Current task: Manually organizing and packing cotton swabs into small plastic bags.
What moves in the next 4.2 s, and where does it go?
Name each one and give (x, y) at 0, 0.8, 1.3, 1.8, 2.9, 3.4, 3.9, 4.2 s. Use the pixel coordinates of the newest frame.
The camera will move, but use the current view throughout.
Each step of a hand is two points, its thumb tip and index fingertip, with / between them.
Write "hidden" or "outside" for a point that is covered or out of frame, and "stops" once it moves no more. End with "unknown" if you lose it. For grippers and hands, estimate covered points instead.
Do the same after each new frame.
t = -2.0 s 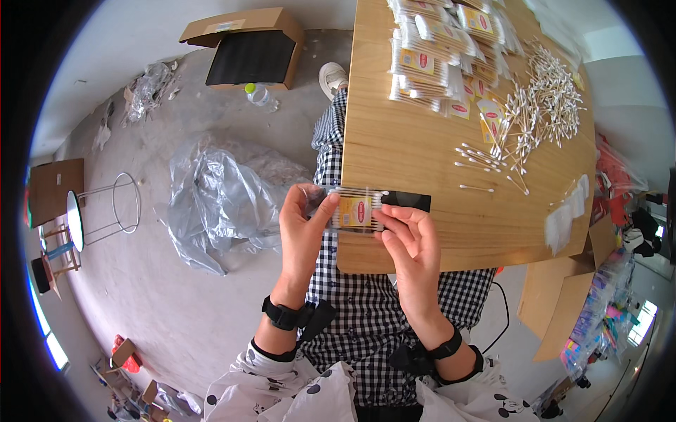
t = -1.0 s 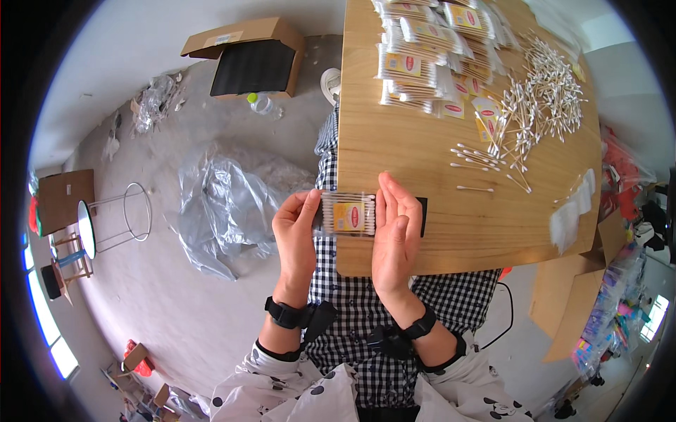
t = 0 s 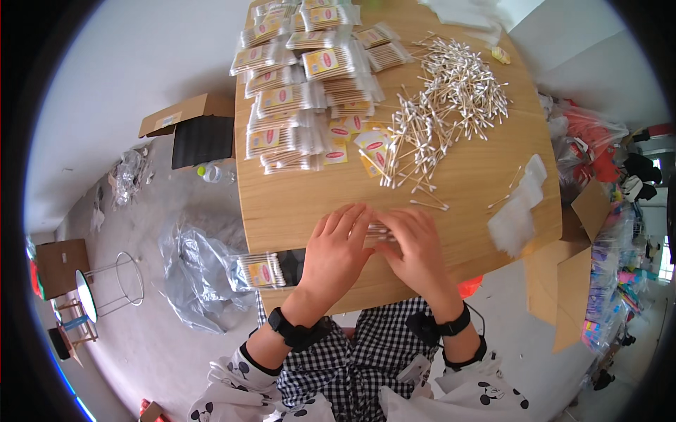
row of cotton swabs: (378, 230) (383, 243) (390, 246) (390, 246) (391, 237) (378, 238) (374, 243) (377, 253)
small bunch of cotton swabs: hidden hidden hidden hidden hidden (410, 228) (414, 183) (414, 183)
yellow paper label: (374, 158) (374, 158) (366, 174) (357, 191) (363, 161) stops
left hand: (368, 248)/(369, 211) (377, 230)/(368, 215) (382, 187)/(377, 176) (351, 230)/(351, 224) (378, 263)/(380, 220) (356, 254)/(366, 238) (389, 276)/(364, 225) (402, 282)/(365, 229)
right hand: (384, 242)/(380, 212) (400, 243)/(393, 231) (411, 221)/(403, 210) (387, 217)/(384, 209) (416, 237)/(405, 211) (435, 225)/(432, 220) (422, 214)/(427, 192) (417, 241)/(422, 221)

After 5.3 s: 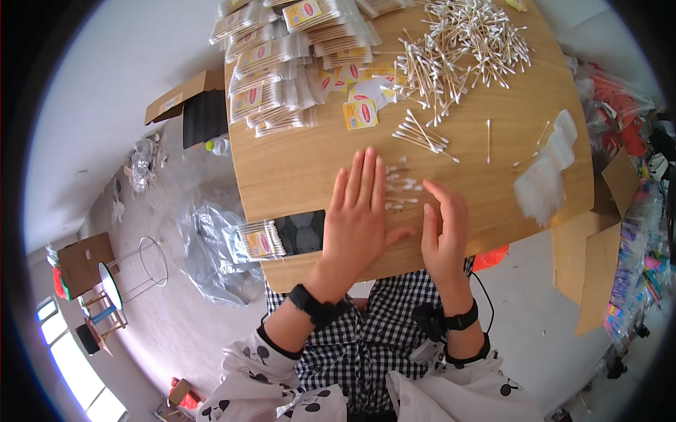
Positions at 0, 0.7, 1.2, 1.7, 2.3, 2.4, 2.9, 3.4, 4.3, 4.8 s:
row of cotton swabs: (392, 187) (382, 214) (382, 214) (381, 214) (384, 227) (383, 230) (382, 218) (383, 218) (387, 217) (373, 217)
single cotton swab: hidden hidden hidden hidden hidden (409, 221) (428, 216) (366, 184) hidden hidden
left hand: (411, 228)/(373, 160) (409, 257)/(365, 197) (412, 253)/(370, 196) (406, 261)/(365, 198) (404, 276)/(361, 211) (404, 280)/(361, 216) (404, 266)/(360, 199) (405, 269)/(365, 205) (412, 263)/(370, 198) (318, 255)/(292, 213)
right hand: (427, 207)/(426, 182) (400, 206)/(399, 194) (377, 209)/(373, 195) (518, 255)/(519, 246) (434, 236)/(434, 223) (432, 232)/(431, 219) (448, 220)/(448, 219) (400, 183)/(394, 181) (434, 218)/(433, 201) (379, 238)/(409, 180)

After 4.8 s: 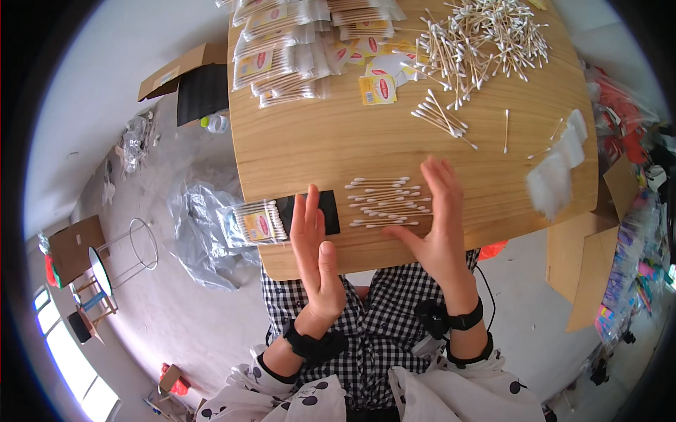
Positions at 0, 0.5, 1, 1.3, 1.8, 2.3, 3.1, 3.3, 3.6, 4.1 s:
row of cotton swabs: (386, 202) (387, 205) (385, 201) (383, 200) (388, 199) (387, 193) (385, 185) (385, 184) (385, 182) (391, 190)
single cotton swab: hidden hidden hidden hidden (396, 209) (506, 247) hidden hidden hidden hidden
single cotton swab: hidden hidden hidden hidden hidden hidden (414, 119) (410, 118) (428, 143) (461, 198)
left hand: (327, 242)/(297, 194) (361, 246)/(326, 182) (423, 286)/(405, 231) (419, 289)/(406, 233) (418, 281)/(404, 228) (423, 270)/(403, 210) unknown
right hand: (389, 224)/(427, 165) (430, 218)/(450, 174) (414, 214)/(409, 205) (412, 216)/(406, 203) (421, 220)/(420, 214) (512, 255)/(514, 247) (431, 162)/(432, 146) (429, 138)/(431, 127) (433, 155)/(426, 153) (452, 211)/(445, 211)

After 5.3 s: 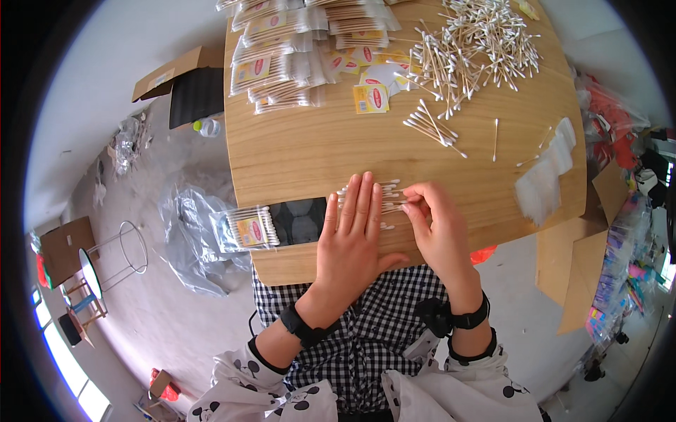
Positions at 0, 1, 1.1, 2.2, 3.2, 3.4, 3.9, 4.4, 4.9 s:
right hand: (407, 205)/(410, 195) (437, 212)/(443, 214) (448, 218)/(453, 219) (474, 256)/(493, 234) (453, 201)/(435, 149) (451, 205)/(423, 151) (427, 207)/(432, 197) (405, 205)/(407, 201) (504, 261)/(509, 257)

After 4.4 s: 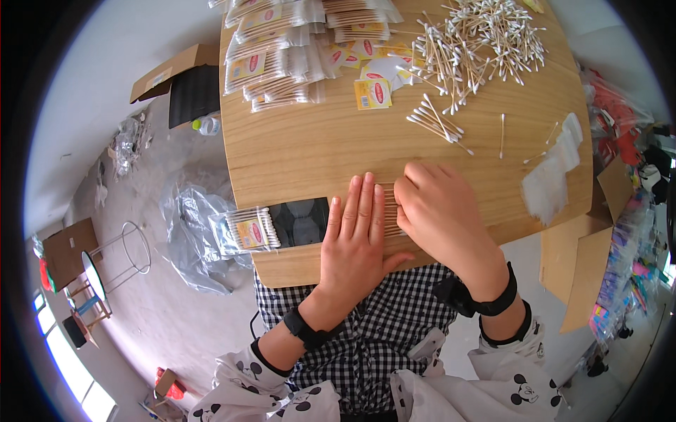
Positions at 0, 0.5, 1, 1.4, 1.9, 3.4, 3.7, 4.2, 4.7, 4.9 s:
left hand: (410, 256)/(375, 188) (407, 254)/(371, 190) (414, 264)/(377, 194) (413, 261)/(375, 195) (412, 256)/(379, 192) (415, 254)/(380, 190) (414, 254)/(380, 191) (412, 255)/(378, 194) (409, 269)/(371, 204) (410, 269)/(372, 204)
right hand: (410, 203)/(412, 200) (510, 261)/(516, 257) (433, 231)/(428, 230) (420, 229)/(414, 233) (428, 223)/(417, 222) (427, 210)/(414, 198) (428, 202)/(416, 192) (423, 205)/(412, 194) (431, 226)/(435, 219) (416, 234)/(419, 233)

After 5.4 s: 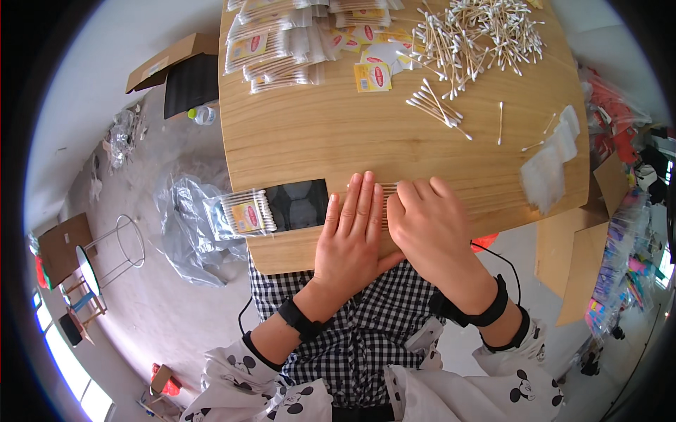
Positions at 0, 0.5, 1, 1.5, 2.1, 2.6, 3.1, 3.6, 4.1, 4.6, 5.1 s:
small clear bag of cotton swabs with yellow label: (245, 213) (245, 213) (245, 213) (245, 213) (245, 213) (245, 213) (245, 213) (270, 209) (276, 211) (276, 211) hidden
row of cotton swabs: (386, 206) (388, 208) (376, 211) (376, 211) (373, 210) (362, 205) (328, 199) (317, 198) (299, 206) hidden hidden
left hand: (407, 252)/(372, 187) (405, 253)/(375, 189) (372, 241)/(342, 184) (328, 210)/(312, 155) (329, 233)/(314, 163) (327, 221)/(317, 161) (248, 218)/(267, 164) (232, 177)/(235, 188) (238, 172)/(255, 190) (239, 173)/(252, 191) (245, 175)/(253, 196)
right hand: (406, 214)/(410, 217) (514, 258)/(516, 255) (494, 139)/(500, 134) (404, 193)/(396, 178) (401, 180)/(414, 144) (367, 178)/(367, 132) (333, 163)/(321, 121) (323, 164)/(303, 122) (299, 171)/(280, 128) (290, 171)/(271, 131) (239, 188)/(237, 143)

